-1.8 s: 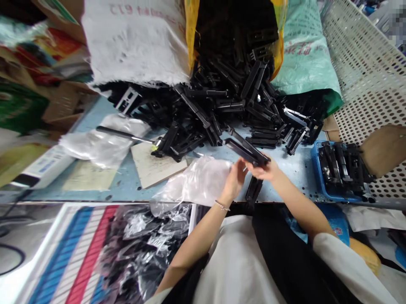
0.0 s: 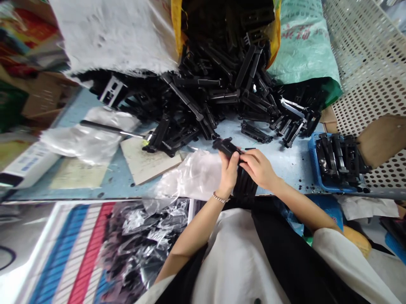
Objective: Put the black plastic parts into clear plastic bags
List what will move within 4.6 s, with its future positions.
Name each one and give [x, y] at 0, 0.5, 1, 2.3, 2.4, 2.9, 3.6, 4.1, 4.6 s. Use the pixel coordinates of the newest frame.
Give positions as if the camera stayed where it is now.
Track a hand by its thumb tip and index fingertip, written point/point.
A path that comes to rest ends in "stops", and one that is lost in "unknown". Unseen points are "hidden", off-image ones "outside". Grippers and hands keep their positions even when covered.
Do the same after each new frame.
black plastic folding stand: [230, 152] [227, 159] [235, 176] [247, 176] stops
black plastic folding stand: [256, 133] [256, 133] [254, 131] [236, 173] [224, 163] [227, 167] [236, 166] stops
black plastic folding stand: [292, 133] [292, 133] [292, 133] [292, 133] [292, 133] [292, 133] [248, 164] [242, 177] [222, 168]
left hand: [235, 154]/[231, 144] [231, 155]/[230, 148] [229, 167]/[229, 162] unknown
right hand: [245, 158]/[241, 153] [242, 166]/[242, 171] [256, 138]/[257, 131] [237, 189]/[234, 197] [233, 194]/[234, 194] [246, 166]/[245, 174] [263, 163]/[256, 154] [247, 159]/[248, 154] [235, 193]/[237, 197]

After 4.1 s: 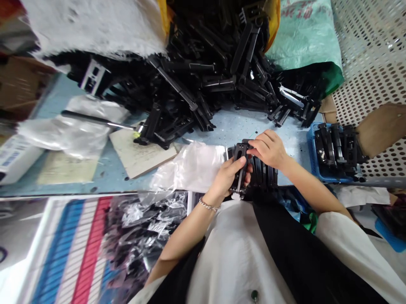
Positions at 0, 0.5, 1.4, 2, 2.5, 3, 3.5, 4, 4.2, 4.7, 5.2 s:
black plastic folding stand: [240, 168] [219, 158] [241, 160] [216, 154] [237, 154] [220, 163] [174, 174] hidden hidden hidden hidden
clear plastic bag: hidden hidden [212, 161] [206, 164] [216, 160] [219, 156] [189, 166] hidden hidden hidden hidden
clear plastic bag: hidden hidden hidden hidden hidden hidden [219, 154] [233, 147] [232, 155] [208, 155] [212, 158]
left hand: [247, 155]/[248, 163] [224, 158]/[224, 157] [227, 162]/[226, 163] [215, 164]/[214, 166] [209, 163]/[213, 154] [221, 180]/[229, 160] [191, 187]/[186, 174] [125, 253]/[108, 265] [151, 200]/[142, 199] [184, 154]/[177, 156] [197, 158]/[206, 153]
right hand: [245, 150]/[246, 145] [233, 184]/[235, 188] [247, 177]/[246, 163] [227, 166]/[228, 167] [244, 173]/[233, 171] [229, 164]/[227, 174] [225, 157]/[223, 154] [244, 144]/[245, 146] [234, 150]/[243, 148] [249, 145]/[252, 145] [246, 139]/[238, 142]

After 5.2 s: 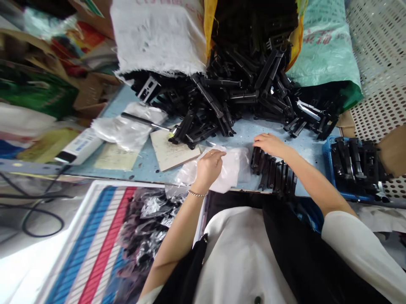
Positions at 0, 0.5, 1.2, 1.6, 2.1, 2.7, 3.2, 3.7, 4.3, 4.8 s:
black plastic folding stand: [268, 172] [268, 172] [268, 172] [268, 172] [268, 172] [269, 173] [261, 161] [271, 150] [258, 153] [261, 169]
black plastic folding stand: [257, 159] [263, 171] [259, 159] [259, 163] [247, 160] hidden hidden hidden hidden hidden
clear plastic bag: [231, 160] [265, 153] [250, 145] [255, 150] [249, 152] hidden hidden hidden hidden hidden
left hand: [218, 159]/[226, 156] [247, 156]/[249, 141] [261, 176]/[250, 148] [258, 177]/[252, 154] [242, 163]/[240, 152] unknown
right hand: [262, 146]/[255, 148] [269, 180]/[266, 185] [262, 165]/[260, 158] [259, 154]/[255, 150] [264, 148]/[260, 149] [269, 172]/[267, 165] [260, 168]/[265, 155] [271, 158]/[271, 149] [257, 158]/[254, 160] [260, 173]/[258, 175]

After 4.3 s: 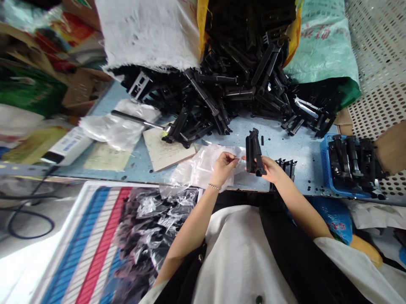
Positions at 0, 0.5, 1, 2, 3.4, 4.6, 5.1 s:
black plastic folding stand: [290, 171] [290, 171] [290, 171] [290, 171] [290, 171] [290, 171] [290, 181]
black plastic folding stand: [280, 166] [280, 166] [280, 166] [280, 166] [280, 166] [263, 151] hidden
black plastic folding stand: [254, 153] [257, 168] [230, 161] hidden hidden hidden hidden
clear plastic bag: hidden hidden [251, 163] [262, 169] [264, 166] [264, 147] hidden
left hand: [236, 159]/[235, 160] [235, 166]/[239, 150] [234, 172]/[235, 163] [220, 213]/[221, 212] [248, 159]/[252, 161] [262, 179]/[272, 164] unknown
right hand: [254, 157]/[251, 159] [257, 172]/[255, 174] [250, 164]/[246, 161] [250, 156]/[254, 152] [272, 149]/[271, 148] [263, 163]/[263, 166] [295, 172]/[283, 171]

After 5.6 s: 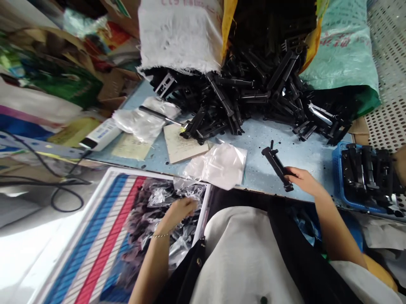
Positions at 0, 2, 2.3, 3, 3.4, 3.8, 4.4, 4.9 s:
black plastic folding stand: [278, 168] [288, 180] [291, 191] [286, 167] [275, 172] [270, 167] [274, 164] [221, 208]
clear plastic bag: hidden [280, 155] [277, 158] [280, 157] [269, 160] [267, 158] [266, 160] [229, 194]
left hand: [206, 192]/[202, 201] [265, 166]/[272, 152] [266, 165]/[269, 154] [273, 191]/[276, 163] [266, 179]/[265, 160] [260, 177]/[259, 157] [261, 167]/[256, 171] [213, 197]/[207, 200]
right hand: [284, 176]/[279, 173] [279, 193]/[279, 192] [280, 202]/[274, 204] [277, 177]/[279, 172] [277, 170]/[271, 168] [277, 164]/[273, 162] [267, 179]/[262, 171] [255, 189]/[248, 183]

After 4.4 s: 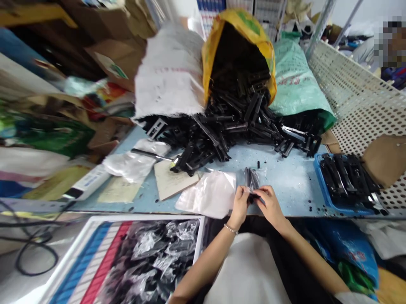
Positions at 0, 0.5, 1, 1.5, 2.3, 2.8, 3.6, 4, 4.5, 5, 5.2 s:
black plastic folding stand: [252, 185] [215, 222] hidden hidden hidden hidden hidden hidden hidden hidden hidden
black plastic folding stand: [294, 133] [294, 133] [294, 133] [291, 132] [255, 179] [243, 180] [251, 178] [252, 183] [255, 189] stops
clear plastic bag: [253, 181] [219, 222] hidden hidden hidden hidden hidden hidden hidden hidden hidden
left hand: [249, 188]/[246, 193] [203, 229]/[197, 234] unknown
right hand: [258, 199]/[251, 191] [245, 212]/[238, 206] [246, 195]/[243, 192] [290, 139]/[295, 132] [264, 176]/[264, 174] [251, 189]/[253, 191] [262, 172]/[260, 180] [259, 179]/[267, 190] [262, 187]/[270, 201] [264, 194]/[267, 202] [267, 190]/[269, 208]

